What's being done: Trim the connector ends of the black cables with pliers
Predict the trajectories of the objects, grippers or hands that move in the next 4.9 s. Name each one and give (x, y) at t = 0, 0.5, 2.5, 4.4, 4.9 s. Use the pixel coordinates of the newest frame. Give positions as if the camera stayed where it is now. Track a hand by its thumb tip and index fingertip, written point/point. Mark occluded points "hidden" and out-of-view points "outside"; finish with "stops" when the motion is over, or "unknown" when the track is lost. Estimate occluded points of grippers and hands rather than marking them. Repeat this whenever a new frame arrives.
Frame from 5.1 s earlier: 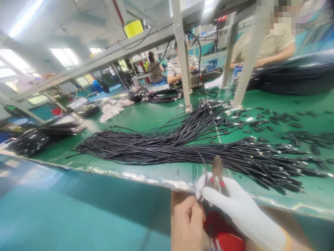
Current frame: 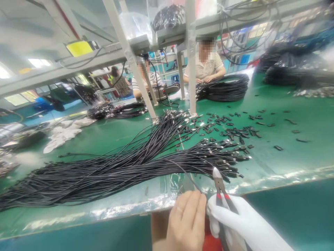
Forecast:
red-handled cutting pliers: (220, 188) (220, 188) (303, 147) hidden hidden
black cable with connector: (195, 184) (197, 187) hidden (189, 187) (183, 194)
left hand: (194, 208)/(202, 197) (191, 192)/(197, 189) (170, 146)/(171, 151) (210, 215)/(212, 212) (202, 222)/(202, 219)
right hand: (207, 202)/(213, 224) (206, 204)/(216, 225) (272, 147)/(269, 154) unknown

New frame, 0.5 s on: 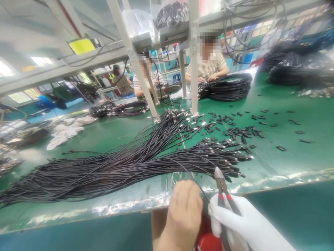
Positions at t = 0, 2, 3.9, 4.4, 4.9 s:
red-handled cutting pliers: (222, 187) (307, 148) hidden hidden (211, 217)
black cable with connector: (198, 185) hidden (190, 186) (184, 192) (163, 190)
left hand: (192, 190)/(198, 187) (171, 145)/(172, 150) (211, 214)/(213, 211) (203, 220)/(203, 217) (184, 215)/(185, 212)
right hand: (207, 202)/(217, 224) (275, 147)/(272, 154) unknown

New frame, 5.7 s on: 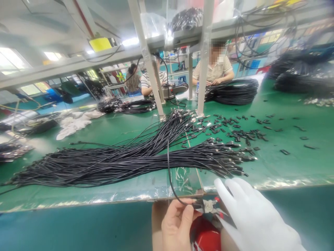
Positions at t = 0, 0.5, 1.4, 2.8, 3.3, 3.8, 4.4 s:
black cable with connector: (170, 178) (169, 177) (170, 176) (185, 184) (184, 184) (184, 185) (171, 175)
left hand: (193, 203)/(193, 203) (192, 202)/(190, 201) (193, 199)/(186, 198) (197, 208)/(198, 203) (194, 208)/(195, 204) (195, 209)/(197, 207) (184, 196)/(185, 196)
right hand: (225, 204)/(217, 182) (219, 203)/(223, 198) (218, 207)/(226, 208) (222, 197)/(219, 185) unknown

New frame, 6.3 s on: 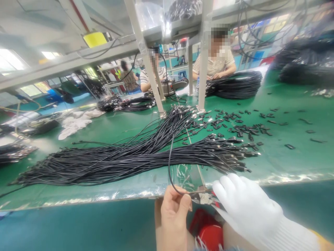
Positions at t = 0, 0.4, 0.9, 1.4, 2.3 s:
left hand: (188, 192)/(186, 194) (198, 199)/(195, 196) (193, 196)/(194, 193) (191, 196)/(195, 190) (191, 199)/(194, 193)
right hand: (219, 194)/(222, 197) (231, 195)/(230, 201) (225, 198)/(228, 199) (229, 196)/(229, 199) (230, 198)/(228, 203)

